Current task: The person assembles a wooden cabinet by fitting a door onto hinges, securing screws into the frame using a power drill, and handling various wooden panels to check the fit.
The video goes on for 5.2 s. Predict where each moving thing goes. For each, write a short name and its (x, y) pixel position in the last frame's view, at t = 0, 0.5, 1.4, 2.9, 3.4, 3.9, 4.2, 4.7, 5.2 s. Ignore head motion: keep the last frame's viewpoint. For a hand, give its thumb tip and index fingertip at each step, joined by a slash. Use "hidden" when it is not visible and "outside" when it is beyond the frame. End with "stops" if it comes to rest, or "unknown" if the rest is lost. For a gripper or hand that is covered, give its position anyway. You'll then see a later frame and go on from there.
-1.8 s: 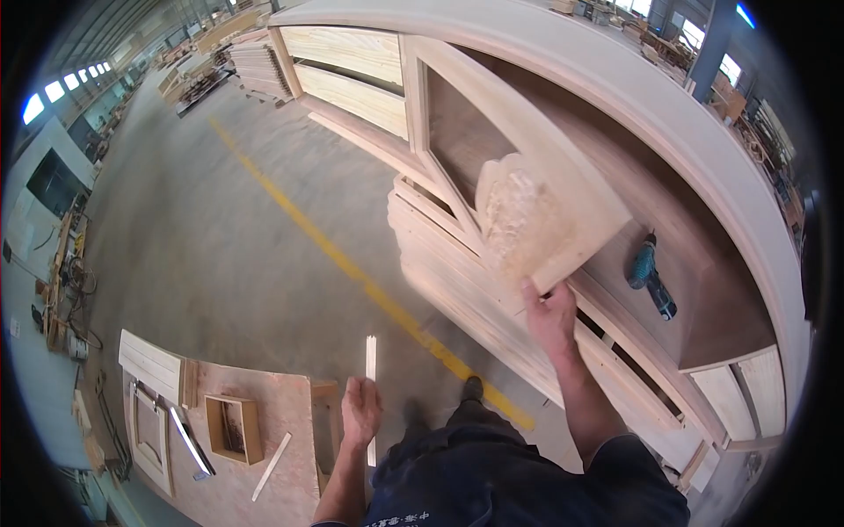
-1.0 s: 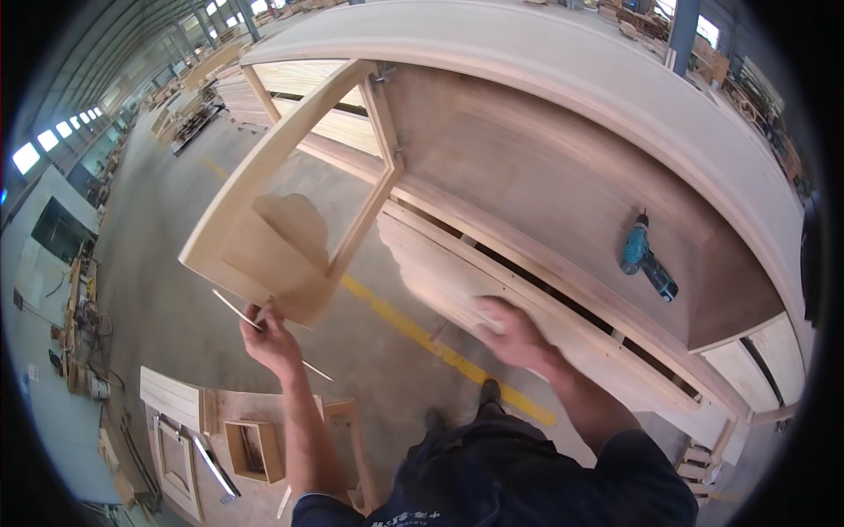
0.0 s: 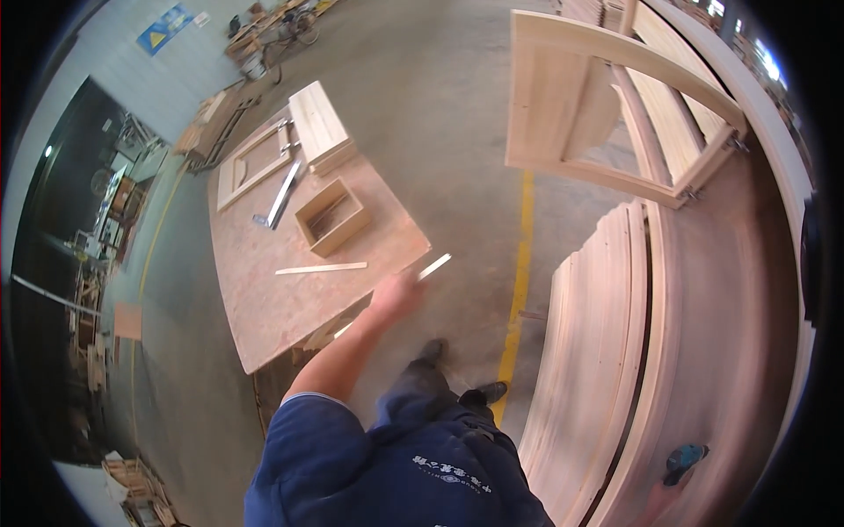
wooden cabinet door with carved panel: (255, 162) (255, 162) (255, 162) (223, 133) (246, 79) (326, 385) outside (462, 499) (446, 450)
teal cordless drill: (683, 461) (531, 327) (300, 210) (310, 200) (331, 214) stops
thin wooden strip: (393, 295) (321, 299) (311, 279) stops
left hand: (425, 283)/(412, 283) (346, 297)/(348, 292) (264, 230)/(261, 217) (207, 162)/(208, 159) (246, 180)/(240, 150) (255, 403)/(67, 317) (409, 495)/outside (460, 462)/(505, 469) (457, 331)/(491, 308)
right hand: (671, 481)/(698, 467) (560, 374)/(570, 361) (338, 248)/(331, 202) (316, 209)/(323, 177) (199, 131)/(215, 106) (328, 453)/(344, 423) (405, 510)/(424, 500) (468, 514)/(491, 510) (415, 509)/(430, 502)

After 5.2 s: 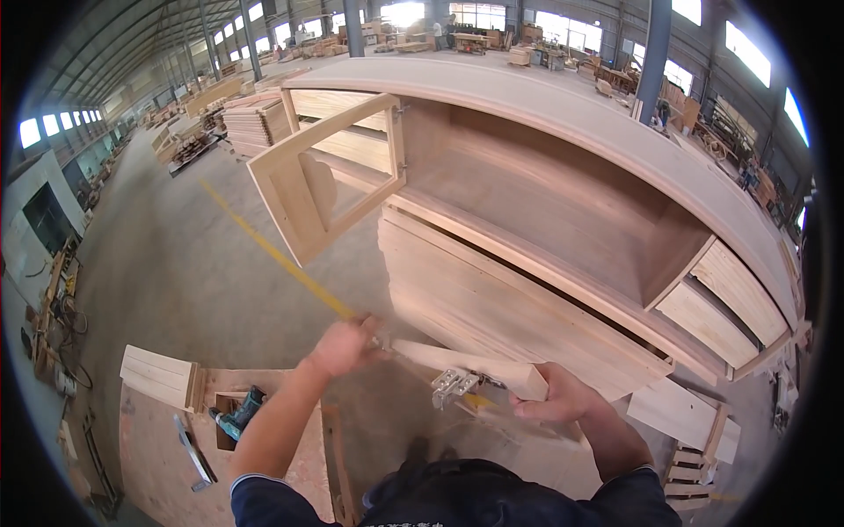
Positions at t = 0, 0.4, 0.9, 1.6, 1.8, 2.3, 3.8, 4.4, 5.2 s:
wooden cabinet door with carved panel: (468, 379) (467, 380) (452, 372) (461, 360) (540, 378) (633, 424) (665, 401) (712, 370) (646, 306)
thin wooden strip: (280, 480) (280, 480) (282, 480) (346, 383) (447, 316) (597, 283) (602, 276) stops
left hand: (385, 360)/(382, 327) (399, 350)/(385, 335) (287, 483)/(280, 477) (336, 397)/(336, 391) (428, 322)/(431, 318) (586, 284)/(590, 281) (584, 359)/(593, 347) (584, 380)/(595, 386) (528, 237)/(556, 237)
right hand: (517, 412)/(513, 401) (500, 383)/(505, 381) (493, 366)/(487, 352) (497, 409)/(494, 377) (549, 425)/(552, 393) (623, 459)/(628, 458) (673, 439)/(671, 443) unknown

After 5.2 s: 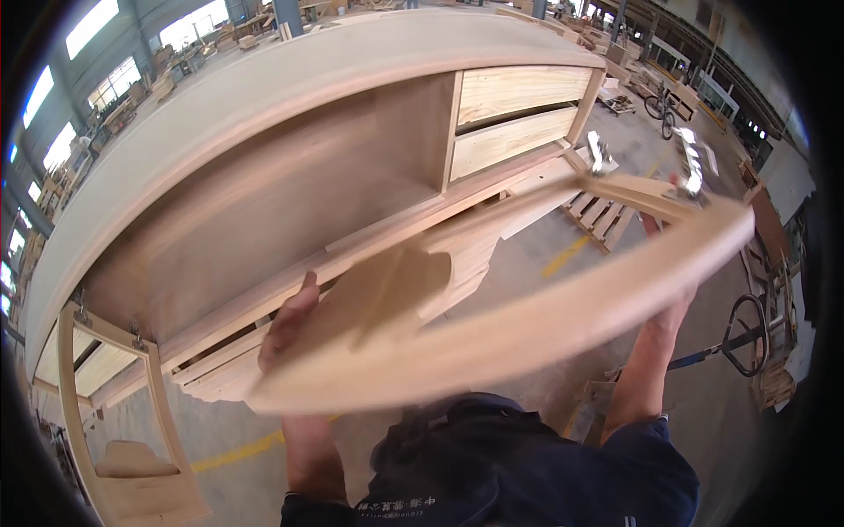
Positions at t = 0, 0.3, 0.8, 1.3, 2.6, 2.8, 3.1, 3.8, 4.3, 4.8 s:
wooden cabinet door with carved panel: (494, 290) (387, 229) (339, 190) (334, 174) (348, 166) (344, 165) (338, 167) (332, 174) (337, 172) (340, 170)
left hand: (282, 325)/(303, 286) (186, 339)/(207, 288) (188, 271)/(201, 260) (185, 223)/(200, 211) (187, 216)/(196, 209) (191, 219)/(201, 214) (191, 212)/(196, 207) stops
right hand: (682, 252)/(691, 188) (543, 175)/(570, 135) (448, 145)/(462, 118) (440, 125)/(453, 108) (434, 179)/(450, 172) (434, 198)/(444, 192) (436, 210)/(440, 203) (402, 243)/(399, 227) (418, 226)/(417, 216) (428, 221)/(426, 211)

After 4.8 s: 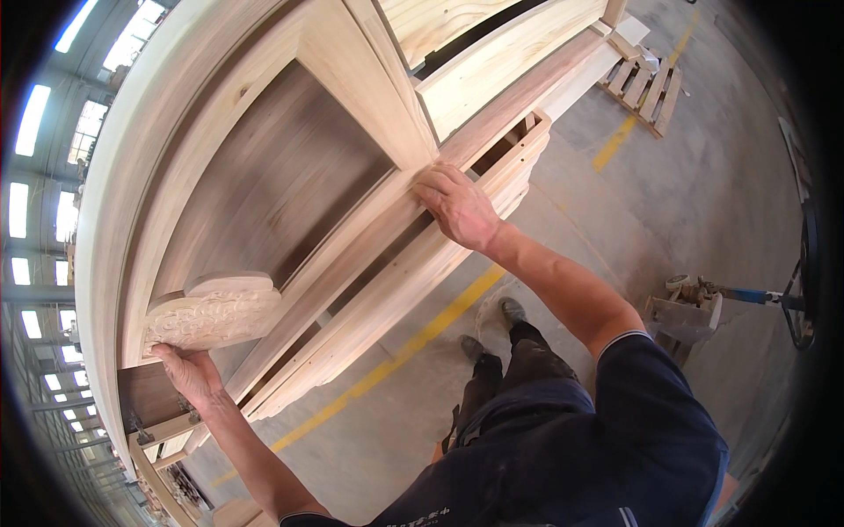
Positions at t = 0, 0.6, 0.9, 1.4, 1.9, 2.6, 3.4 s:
wooden cabinet door with carved panel: (270, 191) (263, 199) (254, 198) (257, 214) (261, 205) (244, 143) (270, 104)
left hand: (154, 353)/(156, 317) (159, 348)/(164, 316) (163, 343)/(168, 314) (164, 340)/(171, 316) (326, 451)/(327, 448) outside (498, 525)/(498, 525)
right hand: (425, 201)/(418, 186) (376, 133)/(420, 57) (368, 128)/(413, 42) (376, 122)/(423, 66) (367, 110)/(402, 81) (374, 44)/outside (394, 11)/outside

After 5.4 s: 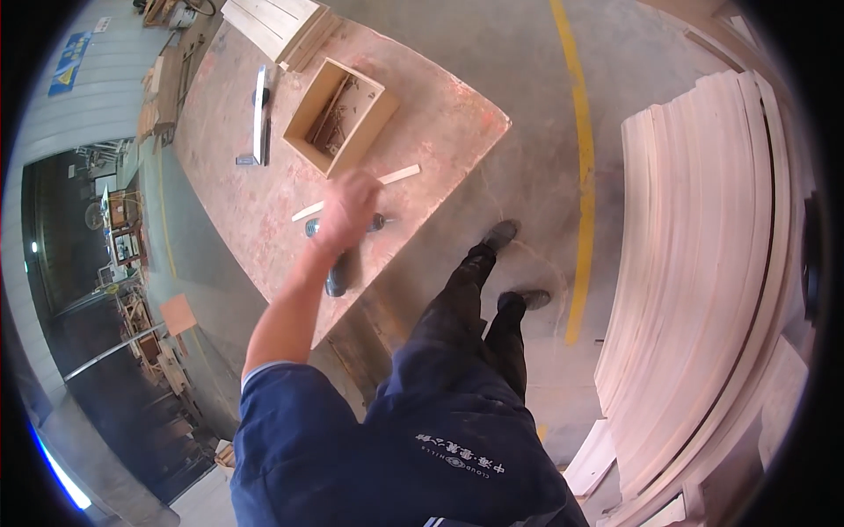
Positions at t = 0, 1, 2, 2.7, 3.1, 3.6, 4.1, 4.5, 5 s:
wooden cabinet door with carved panel: hidden (759, 421) (767, 405) (759, 416) (764, 427) (765, 433) (761, 432) (747, 437) (749, 441)
teal cordless drill: (335, 250) (335, 250) hidden (349, 254) (663, 395) hidden (731, 477) (725, 485) hidden
left hand: (376, 190)/(379, 187) (399, 207)/(400, 202) (344, 231)/(333, 217) (355, 254)/(348, 244) (528, 280)/(525, 236) (689, 469)/(701, 441) (713, 487)/(722, 485) unknown

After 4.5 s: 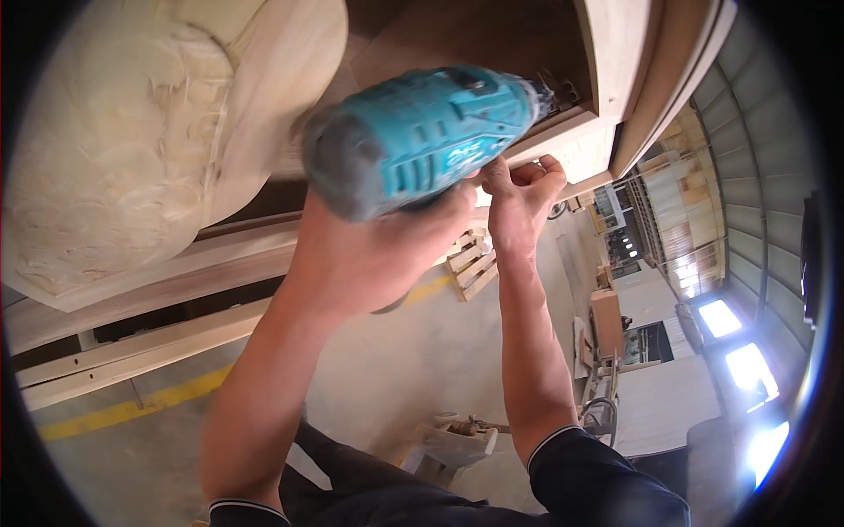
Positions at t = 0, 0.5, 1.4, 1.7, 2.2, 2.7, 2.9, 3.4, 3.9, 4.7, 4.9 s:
wooden cabinet door with carved panel: (316, 105) (311, 93) (325, 84) (324, 83) (325, 77) (324, 72) (330, 66) (319, 70) (335, 55) (274, 74) (274, 74)
teal cordless drill: (415, 145) (463, 54) (474, 53) (476, 52) (488, 43) (495, 41) (495, 40) (485, 41) (495, 54) (314, 394) (319, 484)
left hand: (460, 190)/(457, 147) (484, 110)/(479, 99) (499, 106)/(488, 106) (498, 101)/(490, 91) (500, 88)/(481, 84) (475, 94)/(459, 91) (485, 93)/(470, 89) (490, 95)/(474, 96) (495, 110)/(486, 99) (337, 408)/(298, 340) (346, 465)/(283, 424)
right hand: (483, 152)/(533, 159) (486, 154)/(533, 161) (485, 156)/(533, 161) (485, 155)/(533, 160) (485, 155)/(532, 161) (485, 157)/(531, 161) (486, 159)/(532, 163) (485, 158)/(531, 162) (482, 160)/(531, 164) (404, 305)/(415, 270) (355, 467)/(318, 396)

